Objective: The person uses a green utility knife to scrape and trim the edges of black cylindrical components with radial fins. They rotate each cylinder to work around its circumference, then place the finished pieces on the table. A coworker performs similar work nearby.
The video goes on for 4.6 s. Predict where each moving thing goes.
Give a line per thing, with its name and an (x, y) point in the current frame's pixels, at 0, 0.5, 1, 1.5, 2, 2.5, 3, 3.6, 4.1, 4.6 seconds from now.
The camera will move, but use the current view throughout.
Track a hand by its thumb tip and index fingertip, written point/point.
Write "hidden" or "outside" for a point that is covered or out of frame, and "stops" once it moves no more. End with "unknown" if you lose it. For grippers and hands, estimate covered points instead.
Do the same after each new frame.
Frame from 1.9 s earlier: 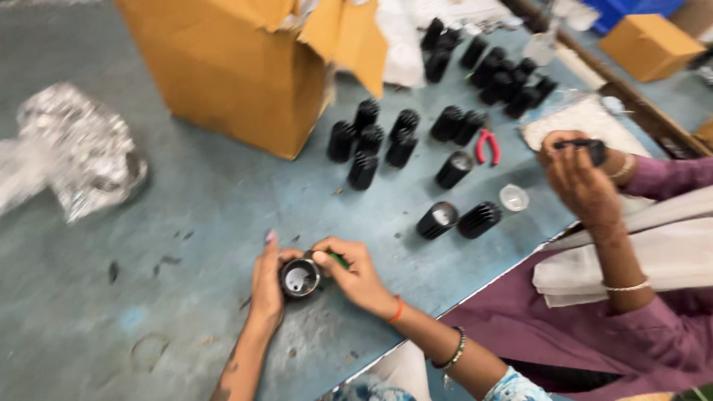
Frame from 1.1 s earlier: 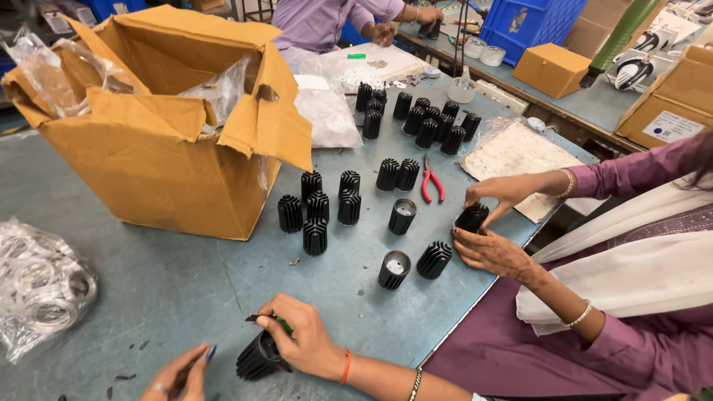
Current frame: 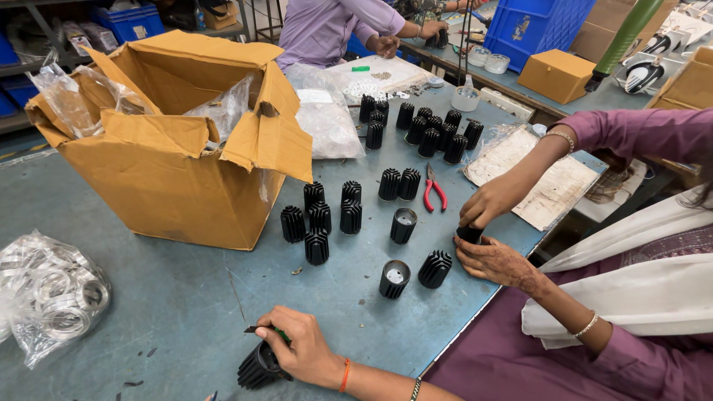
black finned cylinder: (261, 366) (261, 367) (262, 367) (260, 369) (272, 358) (283, 368) (283, 378) (280, 379) (274, 374) (263, 367)
green utility knife: (277, 334) (279, 335) (284, 338) (282, 337) (290, 328) (328, 348) (317, 361) (308, 364) (307, 367) (305, 377)
left hand: (216, 359)/(195, 347) (214, 361)/(187, 346) (215, 365)/(180, 347) (229, 356)/(186, 335) (245, 357)/(255, 341) (254, 347)/(280, 357) (251, 353)/(283, 361) (238, 360)/(276, 360) (254, 367)/(238, 348) (239, 367)/(238, 348)
right hand: (261, 329)/(263, 330) (263, 332)/(265, 332) (265, 333)/(268, 333) (265, 335)/(266, 334) (271, 325)/(274, 323) (307, 347)/(306, 350) (297, 360)/(299, 370) (296, 360)/(299, 376) (297, 364)/(304, 383) (307, 376)/(315, 396)

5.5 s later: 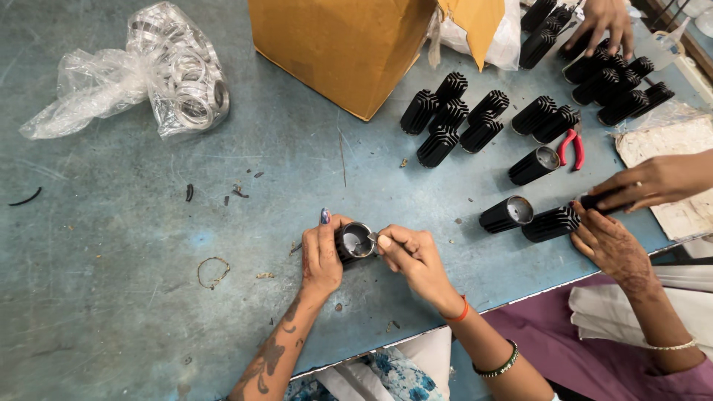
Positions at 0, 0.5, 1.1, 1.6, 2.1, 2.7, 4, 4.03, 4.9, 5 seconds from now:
black finned cylinder: (354, 243) (347, 226) (357, 240) (353, 250) (354, 253) (354, 253) (321, 223) (320, 221) (344, 246) (348, 248)
green utility knife: (385, 244) (396, 238) (398, 233) (393, 235) (393, 240) (387, 242) (379, 277) (377, 279) (400, 245) (397, 248)
left hand: (324, 217)/(351, 232) (321, 206)/(341, 214) (335, 214)/(354, 218) (330, 214)/(362, 241) (332, 216)/(359, 246) (329, 222)/(361, 245) (293, 208)/(323, 211) (292, 206)/(323, 211) (332, 219)/(351, 236) (330, 216)/(355, 239)
right hand: (381, 239)/(380, 256) (399, 238)/(393, 254) (380, 225)/(377, 232) (373, 227)/(370, 232) (375, 235)/(378, 245) (379, 238)/(377, 255) (363, 264)/(367, 280) (365, 263)/(368, 279) (387, 235)/(382, 242) (384, 237)/(379, 246)

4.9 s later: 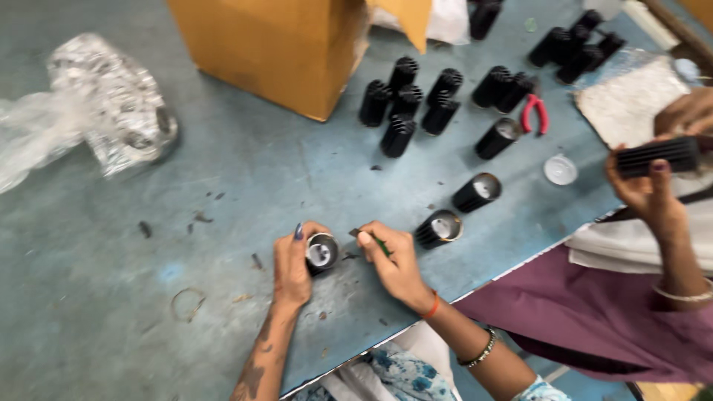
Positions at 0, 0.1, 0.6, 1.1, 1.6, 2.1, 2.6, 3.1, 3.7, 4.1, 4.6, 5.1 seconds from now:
black finned cylinder: (320, 253) (325, 254) (326, 259) (320, 237) (325, 248) (318, 248) (332, 238) (323, 248) (307, 233) (322, 235) (322, 248) (307, 239)
green utility knife: (377, 242) (374, 245) (368, 253) (365, 249) (370, 234) (354, 244) (378, 233) (361, 236) (368, 276) (375, 220) (360, 238) (363, 241)
left hand: (302, 228)/(327, 240) (299, 226)/(332, 243) (297, 229)/(332, 247) (298, 216)/(322, 223) (304, 218)/(331, 239) (287, 219)/(327, 238) (317, 216)/(322, 219) (300, 230)/(321, 230) (276, 215)/(312, 220) (302, 217)/(316, 221) (294, 225)/(324, 234) (272, 218)/(311, 229)
right hand: (362, 234)/(358, 241) (358, 236)/(356, 246) (350, 247)/(353, 260) (364, 247)/(363, 263) (349, 229)/(352, 237) (343, 242)/(348, 258) (361, 227)/(365, 241) (341, 232)/(344, 241) (347, 270)/(353, 283) (366, 216)/(367, 230) (342, 234)/(345, 246) (355, 240)/(355, 253)

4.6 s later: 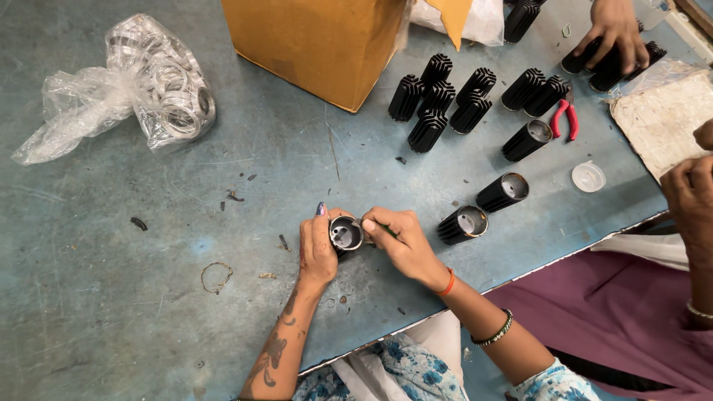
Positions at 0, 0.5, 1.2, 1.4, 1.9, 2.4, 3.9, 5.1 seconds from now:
black finned cylinder: (345, 235) (331, 225) (355, 236) (357, 240) (363, 244) (367, 250) (365, 244) (353, 234)
green utility knife: (383, 228) (386, 231) (412, 229) (403, 243) (400, 260) (410, 268) (408, 263) (417, 240)
left hand: (321, 210)/(347, 222) (300, 202)/(335, 216) (359, 218)/(347, 221) (355, 219)/(347, 223) (360, 228)/(352, 230) (365, 242)/(358, 230) (361, 232)/(355, 228) (370, 246)/(374, 240)
right hand: (366, 222)/(368, 235) (379, 229)/(377, 243) (394, 223)/(384, 214) (389, 228)/(379, 222) (387, 239)/(381, 235) (394, 255)/(388, 250) (397, 256)/(386, 248) (400, 230)/(395, 225)

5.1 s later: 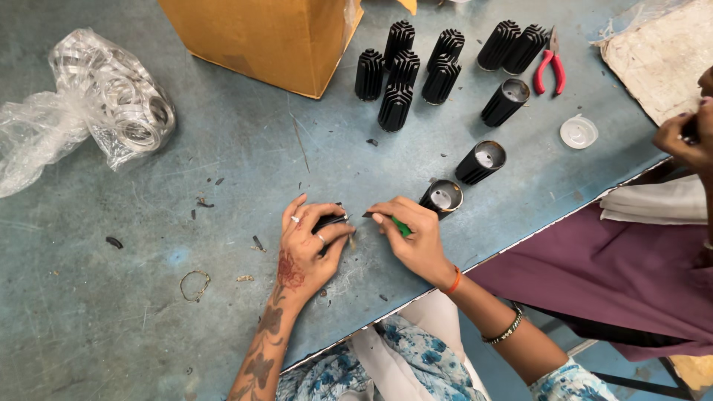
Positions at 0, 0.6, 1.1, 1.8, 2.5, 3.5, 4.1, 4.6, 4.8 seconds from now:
black finned cylinder: (329, 226) (321, 219) (323, 221) (324, 239) (337, 233) (340, 233) stops
green utility knife: (396, 224) (365, 221) (367, 217) (388, 223) (389, 232) (385, 236) (391, 229) (391, 227) (380, 247)
left hand: (347, 236)/(350, 230) (331, 244)/(335, 235) (278, 244)/(278, 234) (297, 220)/(301, 207) (331, 238)/(335, 211) (336, 233)/(337, 212) (336, 220)/(334, 214) stops
right hand: (377, 216)/(371, 211) (346, 213)/(340, 206) (348, 209)/(342, 204) (374, 219)/(366, 213) (376, 226)/(368, 222) (374, 229)/(363, 224) (369, 226)/(364, 223) (370, 229)/(364, 229) (372, 244)/(366, 241)

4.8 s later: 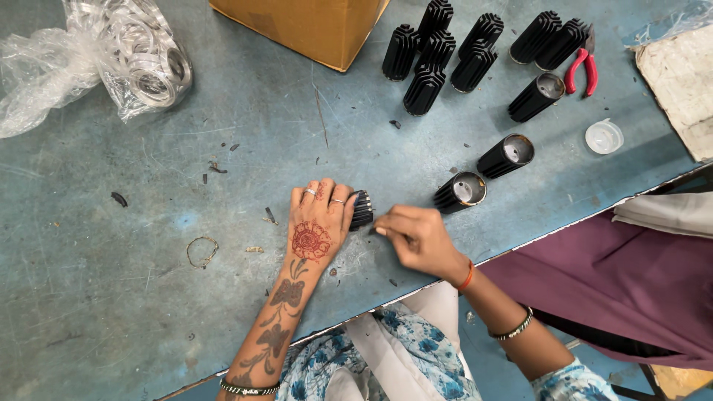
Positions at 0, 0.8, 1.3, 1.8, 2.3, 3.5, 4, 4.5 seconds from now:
green utility knife: (392, 232) (389, 212) (403, 215) (404, 218) (404, 215) (390, 207) (381, 208) (381, 209)
left hand: (354, 197)/(348, 194) (348, 192)/(347, 189) (347, 189)/(344, 187) (348, 188)/(343, 187) (348, 188)/(344, 186) (345, 170)/(333, 180) (344, 172)/(332, 185) (344, 172)/(333, 186)
right hand: (385, 228)/(379, 225) (391, 208)/(384, 202) (389, 204)/(383, 198) (385, 206)/(380, 202) (388, 206)/(380, 200) (392, 207)/(385, 199) (387, 209)/(379, 200) (387, 207)/(378, 200)

